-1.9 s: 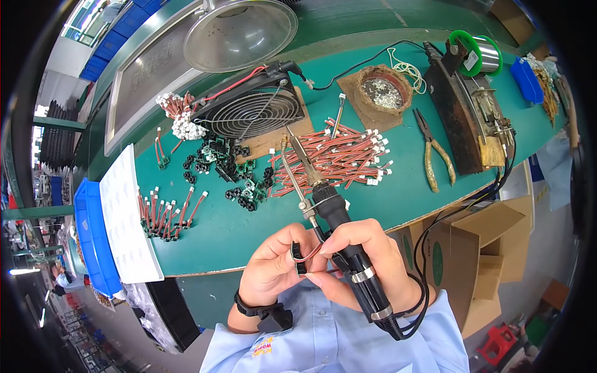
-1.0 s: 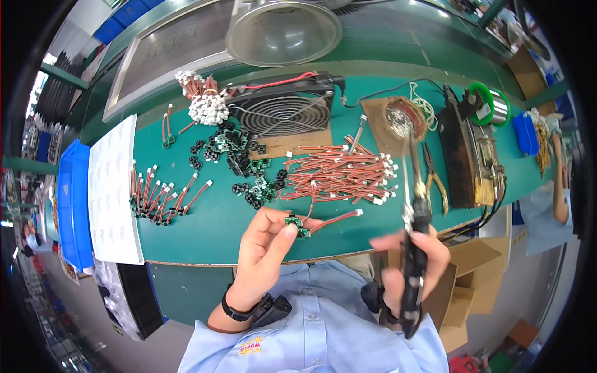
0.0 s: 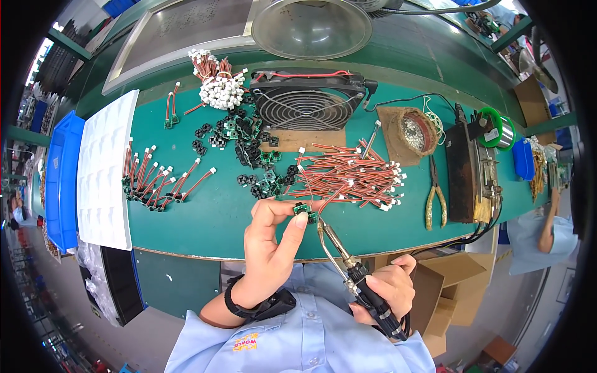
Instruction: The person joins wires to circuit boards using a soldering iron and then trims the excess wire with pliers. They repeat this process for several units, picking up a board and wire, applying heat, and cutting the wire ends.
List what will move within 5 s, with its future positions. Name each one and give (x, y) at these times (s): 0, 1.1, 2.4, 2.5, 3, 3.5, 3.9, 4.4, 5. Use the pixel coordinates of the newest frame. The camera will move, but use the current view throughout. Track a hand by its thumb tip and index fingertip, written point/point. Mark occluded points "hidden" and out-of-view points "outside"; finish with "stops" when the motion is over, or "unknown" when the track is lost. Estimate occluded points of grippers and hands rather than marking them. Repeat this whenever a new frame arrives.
black soldering iron: (361, 282) (359, 282) (364, 285) (364, 286) (433, 223) (425, 253) (364, 292) (362, 290) (423, 208)
green circuit board with two red leads: (305, 213) (306, 214) (311, 219) (311, 219) (299, 230) (293, 223) (295, 221) (297, 221) (298, 228)
left hand: (302, 217)/(296, 214) (297, 219)/(296, 215) (305, 224)/(302, 219) (305, 224)/(303, 219) (289, 221)/(296, 222) (286, 224)/(286, 223) (292, 225)/(287, 220) (293, 228)/(287, 220) (288, 223)/(294, 226)
right hand: (346, 306)/(368, 277) (342, 308)/(365, 278) (348, 308)/(370, 285) (348, 309)/(370, 286) (408, 229)/(434, 211) (415, 258)/(432, 242) (350, 324)/(370, 297) (349, 320)/(367, 294) (419, 207)/(439, 190)

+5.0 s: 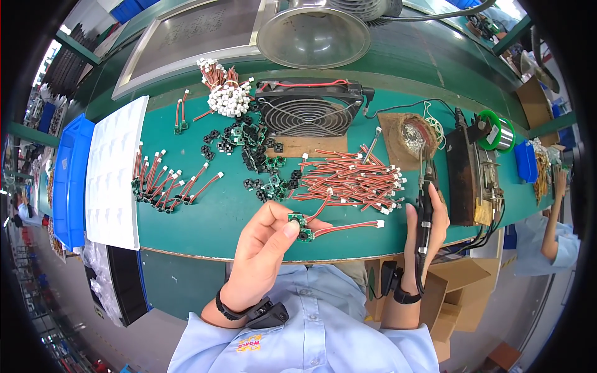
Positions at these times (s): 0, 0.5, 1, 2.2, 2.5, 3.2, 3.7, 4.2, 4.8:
black soldering iron: (424, 213) (368, 293) (365, 291) (428, 212) (406, 216) (393, 204) (394, 219) (380, 245) (372, 255)
green circuit board with two red leads: (300, 227) (302, 219) hidden (262, 238) (178, 208) (184, 210) stops
small bunch of circuit boards: (271, 190) (271, 190) (271, 190) (271, 190) (271, 190) (278, 196) (307, 226) stops
right hand: (421, 212)/(440, 194) (352, 321)/(370, 298) (351, 320)/(369, 298) (414, 212)/(431, 197) (386, 211)/(400, 202) (378, 207)/(385, 200) (372, 217)/(387, 216) (352, 267)/(360, 256) (352, 276)/(357, 263)

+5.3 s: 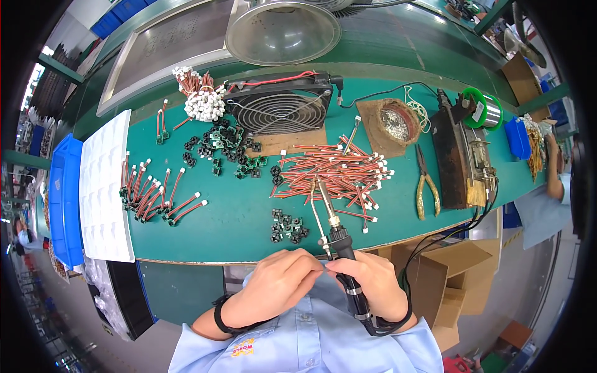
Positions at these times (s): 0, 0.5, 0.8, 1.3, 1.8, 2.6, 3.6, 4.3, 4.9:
black soldering iron: (345, 254) (387, 238) (377, 231) (361, 227) (360, 230) (351, 235) stops
small green circuit board: hidden hidden (276, 236) (288, 247) (306, 262) (303, 268) stops
red wire lead with white connector: (325, 268) (338, 259) (346, 253) (322, 257) (323, 261) (323, 269) stops
left hand: (316, 277)/(316, 270) (285, 263)/(285, 253) (272, 244)/(279, 230) (275, 241)/(285, 236) (302, 262)/(311, 247) (294, 264)/(312, 250) stops
right hand: (339, 278)/(332, 262) (348, 262)/(367, 248) (345, 256)/(368, 241) (329, 259)/(356, 236) (325, 264)/(354, 241) (316, 268)/(343, 253) stops

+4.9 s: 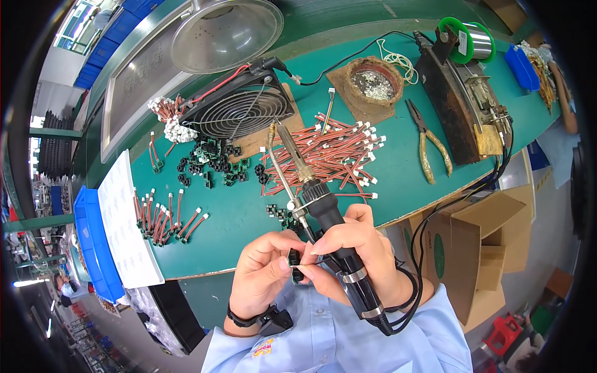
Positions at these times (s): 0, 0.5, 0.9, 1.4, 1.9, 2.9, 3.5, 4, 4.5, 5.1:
black soldering iron: (330, 221) (329, 220) (331, 218) (330, 217) (331, 217) (330, 218) (337, 209) (347, 203) (366, 196) (377, 191)
small green circuit board: (295, 265) (295, 265) (296, 264) (296, 263) (297, 263) (299, 264) (307, 249) (299, 262) (288, 257) (277, 252)
red wire lead with white connector: (309, 264) (309, 264) (311, 263) (312, 261) (312, 261) (313, 261) (321, 249) (316, 249) (311, 248) (311, 244)
left hand: (284, 263)/(300, 246) (283, 263)/(297, 247) (286, 264)/(298, 248) (285, 262)/(297, 246) (286, 262)/(298, 247) (288, 263)/(298, 246) (299, 256)/(306, 240) (289, 260)/(292, 252) (271, 244)/(285, 243) (262, 244)/(272, 241)
right hand: (308, 266)/(320, 247) (310, 265)/(317, 249) (312, 263)/(319, 245) (313, 262)/(318, 243) (312, 261)/(319, 242) (311, 261)/(318, 243) (312, 256)/(320, 229) (318, 253)/(331, 223) (324, 252)/(349, 221) (337, 258)/(363, 215)

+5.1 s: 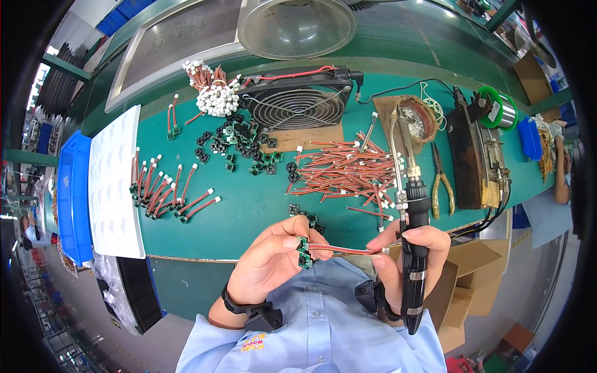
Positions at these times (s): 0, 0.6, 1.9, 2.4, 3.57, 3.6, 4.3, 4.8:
black soldering iron: (417, 214) (379, 258) (367, 269) (366, 268) (405, 271) (410, 271) (378, 277) (365, 281)
small green circuit board: (304, 253) (296, 212) (308, 217) (308, 216) (305, 223) stops
red wire lead with white connector: (345, 250) (313, 187) (331, 191) (330, 191) (337, 202) (339, 205) (329, 194) (329, 196)
left hand: (291, 242)/(300, 241) (290, 212)/(287, 211) (304, 217)/(300, 216) (303, 217)/(301, 218) (298, 222)/(293, 222) stops
right hand: (367, 266)/(402, 231) (364, 288)/(393, 243) (358, 295)/(372, 261) (357, 295)/(372, 260) (389, 306)/(410, 266) (397, 306)/(419, 263) (373, 296)/(395, 266) (353, 304)/(365, 281)

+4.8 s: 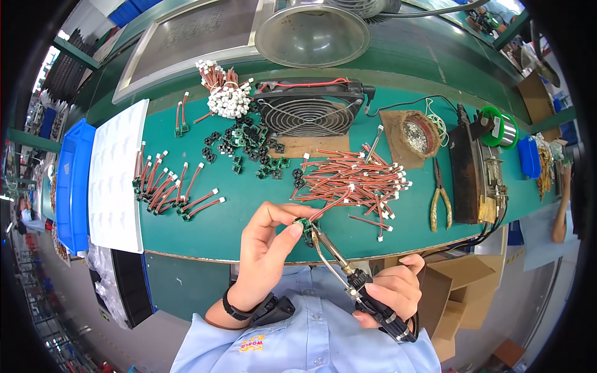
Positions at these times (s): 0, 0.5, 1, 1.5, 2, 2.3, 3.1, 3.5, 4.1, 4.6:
black soldering iron: (362, 287) (362, 286) (421, 214) (480, 252) (471, 242) (470, 238) (474, 230) (476, 239) (475, 227) (476, 237)
small green circuit board: (305, 227) (307, 228) (308, 243) (287, 240) (268, 243) (265, 249) (287, 269) (280, 268) (282, 268) (279, 272)
red wire lead with white connector: (333, 203) (335, 204) (347, 227) (319, 225) (298, 221) (296, 224) (318, 242) (312, 239) stops
left hand: (298, 227)/(294, 225) (301, 227)/(297, 227) (295, 234)/(295, 234) (275, 236)/(275, 230) (255, 240)/(263, 221) (251, 243)/(263, 222) (280, 270)/(285, 250) (271, 265)/(282, 247) (272, 266)/(282, 249) (269, 274)/(277, 255)
right hand: (349, 309)/(363, 287) (349, 311)/(364, 284) (412, 207)/(430, 186) (465, 238)/(477, 246) (460, 228)/(475, 239) (460, 226)/(475, 237) (458, 223)/(478, 233) (461, 230)/(479, 241) (457, 222)/(476, 229) (462, 227)/(479, 238)

